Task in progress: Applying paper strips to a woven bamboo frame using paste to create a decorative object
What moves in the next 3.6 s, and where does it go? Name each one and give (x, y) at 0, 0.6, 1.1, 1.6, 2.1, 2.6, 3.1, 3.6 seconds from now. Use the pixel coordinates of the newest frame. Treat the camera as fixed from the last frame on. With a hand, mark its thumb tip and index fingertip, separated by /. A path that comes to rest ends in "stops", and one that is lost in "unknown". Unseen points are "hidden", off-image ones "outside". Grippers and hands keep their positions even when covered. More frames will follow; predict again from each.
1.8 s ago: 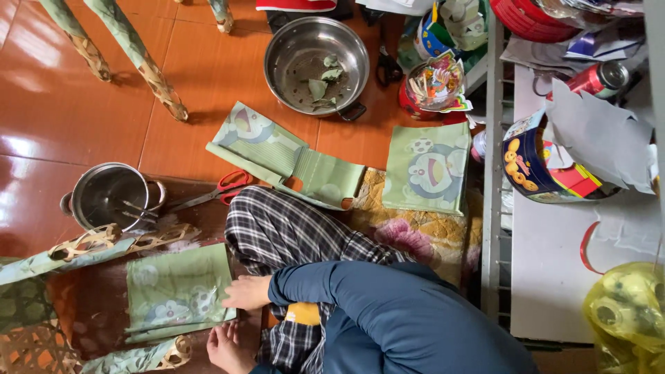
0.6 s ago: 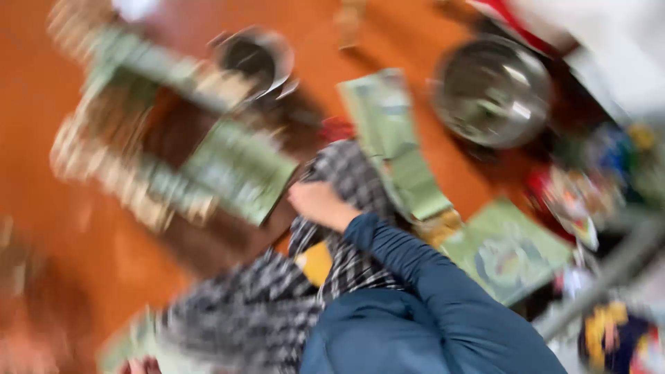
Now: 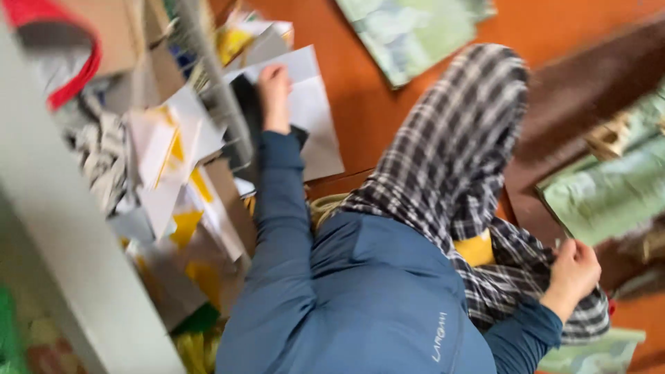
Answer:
bunch of white, black and green paper sheets: (296, 114) (266, 101) (267, 102) (267, 108) (253, 108) stops
left hand: (284, 71)/(287, 66) (315, 89)/(312, 89) (266, 88)/(266, 86) (266, 85)/(267, 70) (282, 93)/(296, 86) (320, 115)/(323, 114) (313, 111)/(320, 108) (300, 85)/(298, 87)
right hand: (571, 240)/(571, 242) (587, 228)/(586, 232) (597, 223)/(593, 226) (600, 215)/(597, 219) (602, 203)/(598, 205) (605, 202)/(603, 206) (604, 198)/(599, 201) (597, 189)/(594, 192)

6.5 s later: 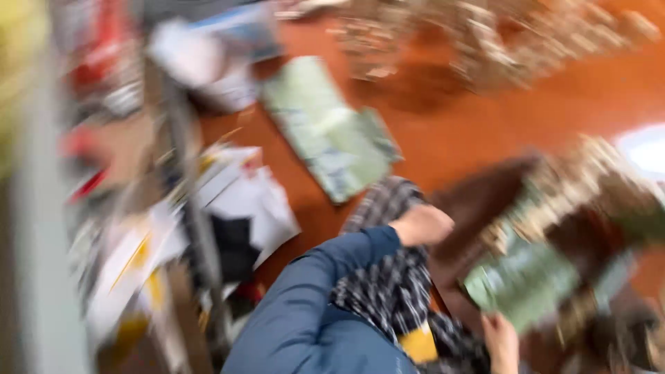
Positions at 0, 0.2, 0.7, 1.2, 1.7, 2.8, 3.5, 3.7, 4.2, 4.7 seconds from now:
green cartoon-print paper sheet: (525, 283) (525, 283) (525, 283) (525, 283) (525, 283) (530, 290) (538, 291) (600, 314) (559, 327) (508, 279)
small woven bamboo animal frame: (592, 182) (592, 182) (592, 182) (592, 182) (592, 182) (592, 182) (592, 182) (592, 182) (630, 218) (593, 231)
left hand: (448, 226)/(444, 227) (448, 238)/(442, 235) (449, 245)/(448, 241) (443, 250)/(444, 245) (443, 251)/(442, 246) (441, 252)/(441, 249) (460, 291)/(472, 289) (456, 293)/(462, 286) (529, 244)/(530, 247) (507, 228)/(512, 234)
right hand: (479, 314)/(486, 321) (483, 315)/(485, 317) (472, 311)/(468, 310) (471, 315)/(466, 317) (474, 316)/(468, 318) (466, 294)/(472, 295) (485, 302)/(489, 303) (569, 356)/(575, 358) (523, 352)/(518, 339) (544, 231)/(554, 217)

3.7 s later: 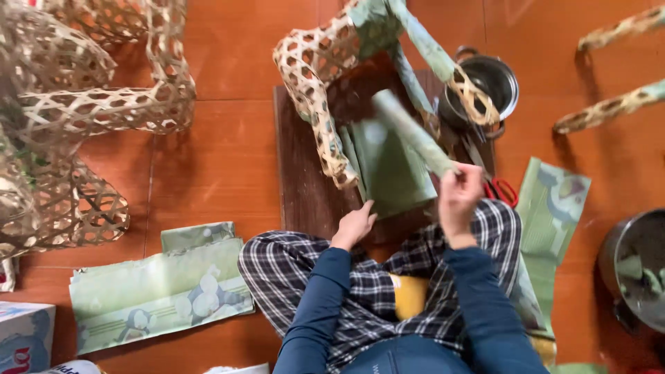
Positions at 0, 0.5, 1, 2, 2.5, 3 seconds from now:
green cartoon-print paper sheet: (416, 135) (372, 268) (361, 198) (342, 180) (341, 171) (345, 178)
small woven bamboo animal frame: (338, 47) (349, 53) (351, 86) (350, 93) stops
left hand: (376, 216)/(373, 205) (340, 156)/(346, 152) (319, 170)/(328, 163) (316, 146)/(306, 146) (340, 154)/(325, 156) (355, 167)/(341, 157)
right hand: (444, 174)/(447, 171) (400, 280)/(386, 281) (332, 140)/(320, 127) (325, 142)/(333, 125) (338, 152)/(344, 142) (384, 178)/(376, 185)

